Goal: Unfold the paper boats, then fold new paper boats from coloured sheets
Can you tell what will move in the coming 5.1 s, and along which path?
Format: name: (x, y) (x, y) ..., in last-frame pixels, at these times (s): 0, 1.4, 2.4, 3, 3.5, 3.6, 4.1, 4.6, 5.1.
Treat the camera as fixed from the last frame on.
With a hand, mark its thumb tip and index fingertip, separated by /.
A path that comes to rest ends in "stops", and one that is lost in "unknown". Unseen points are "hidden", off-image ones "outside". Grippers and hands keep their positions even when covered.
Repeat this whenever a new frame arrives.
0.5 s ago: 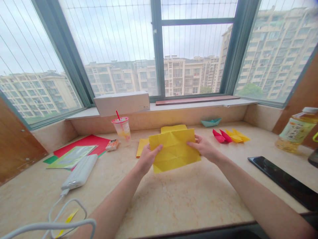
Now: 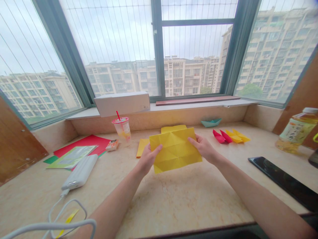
creased yellow paper sheet: (175, 150) (172, 137) (172, 161) (169, 167) (169, 161) (171, 162) (177, 155) (184, 164) (178, 147)
left hand: (164, 145)/(164, 142) (170, 150)/(175, 147) (169, 151)/(169, 147) (167, 147)/(171, 147) (164, 145)/(167, 145) (165, 147)/(169, 147) (170, 149)/(169, 146) (176, 159)/(176, 156) (169, 148)/(167, 149)
right hand: (188, 139)/(184, 135) (177, 153)/(182, 159) (182, 147)/(178, 143) (186, 154)/(170, 154) (182, 147)/(180, 135) (183, 146)/(183, 131) (188, 137)/(185, 130) (191, 135)/(190, 127) (189, 136)/(186, 128)

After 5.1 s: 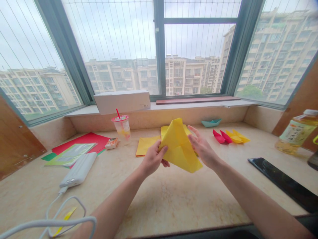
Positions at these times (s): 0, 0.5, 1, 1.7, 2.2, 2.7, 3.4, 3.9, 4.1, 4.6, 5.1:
creased yellow paper sheet: (178, 146) (175, 145) (165, 136) (171, 144) (170, 144) (171, 144) (166, 141) (172, 146) (171, 146) (166, 145) (165, 145)
left hand: (169, 147)/(167, 148) (176, 155)/(174, 159) (166, 143)/(167, 151) (172, 149)/(172, 149) (169, 147)/(172, 147) (174, 151)/(175, 150) (170, 147)/(170, 145) (175, 153)/(174, 153) (176, 154)/(175, 152) (170, 149)/(170, 144) (169, 147)/(169, 142)
right hand: (189, 135)/(186, 127) (179, 149)/(180, 142) (187, 140)/(183, 128) (180, 148)/(178, 145) (179, 155)/(177, 158) (179, 150)/(180, 158) (187, 140)/(188, 125) (182, 146)/(183, 138) (182, 146)/(181, 138) (183, 150)/(173, 145) (182, 152)/(171, 149)

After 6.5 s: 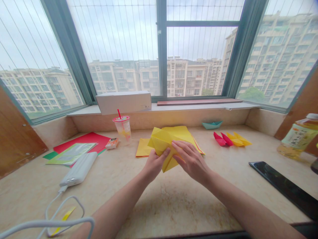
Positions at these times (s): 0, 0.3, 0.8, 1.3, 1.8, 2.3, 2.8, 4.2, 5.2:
creased yellow paper sheet: (165, 145) (166, 149) (174, 144) (166, 139) (164, 140) (159, 139) (161, 142) (172, 133) (174, 134)
left hand: (171, 149)/(172, 145) (174, 153)/(173, 151) (179, 161)/(179, 148) (163, 143)/(164, 139) (167, 147)/(164, 141) (165, 146)/(162, 141) (167, 149)/(165, 142) (151, 138)/(152, 135) (155, 142)/(156, 136)
right hand: (177, 156)/(171, 144) (176, 158)/(172, 146) (184, 149)/(181, 150) (181, 148)/(179, 140) (181, 147)/(186, 134) (185, 145)/(185, 142) (186, 144)/(184, 137) (188, 140)/(185, 141) (193, 137)/(190, 136)

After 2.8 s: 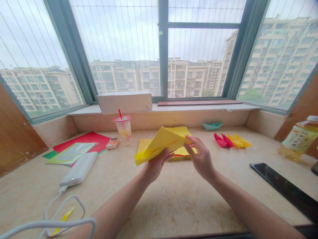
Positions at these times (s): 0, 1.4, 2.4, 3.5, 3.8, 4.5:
creased yellow paper sheet: (162, 142) (173, 133) (175, 134) (175, 135) (176, 136) (176, 141)
left hand: (169, 149)/(166, 142) (152, 138)/(153, 135) (156, 142)/(157, 137) (160, 146)/(163, 138) (161, 145)/(163, 139) (162, 147)/(166, 143)
right hand: (187, 145)/(185, 137) (189, 140)/(186, 142) (194, 138)/(191, 136) (193, 137)/(194, 138) (192, 137)/(191, 135) (193, 143)/(189, 137)

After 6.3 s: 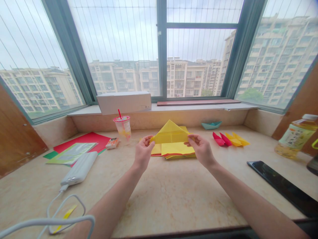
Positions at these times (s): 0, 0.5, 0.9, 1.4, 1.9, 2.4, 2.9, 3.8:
left hand: (156, 141)/(153, 136) (157, 139)/(155, 138) (160, 142)/(162, 142) (164, 144)/(164, 149) (166, 152)/(166, 143) (162, 150)/(161, 140) (159, 150)/(160, 138) (169, 151)/(171, 150)
right hand: (189, 138)/(188, 137) (189, 137)/(191, 130) (193, 135)/(191, 136) (191, 136)/(187, 132) (192, 136)/(191, 132) (186, 143)/(188, 130) (193, 143)/(186, 134) (189, 145)/(184, 145)

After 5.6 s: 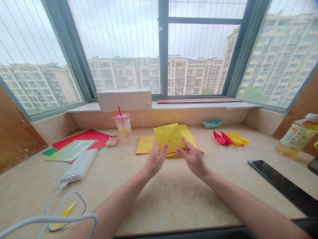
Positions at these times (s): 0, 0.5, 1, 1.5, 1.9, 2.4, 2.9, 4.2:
creased yellow paper sheet: (169, 137) (171, 136) (171, 139) (173, 140) (176, 144) (177, 150) (176, 159) (176, 151)
right hand: (177, 149)/(180, 135) (181, 144)/(185, 130) (179, 150)/(177, 139) (183, 147)/(179, 141) (185, 144)/(182, 148) (185, 142)/(188, 137) (180, 149)/(181, 143) (176, 156)/(174, 159)

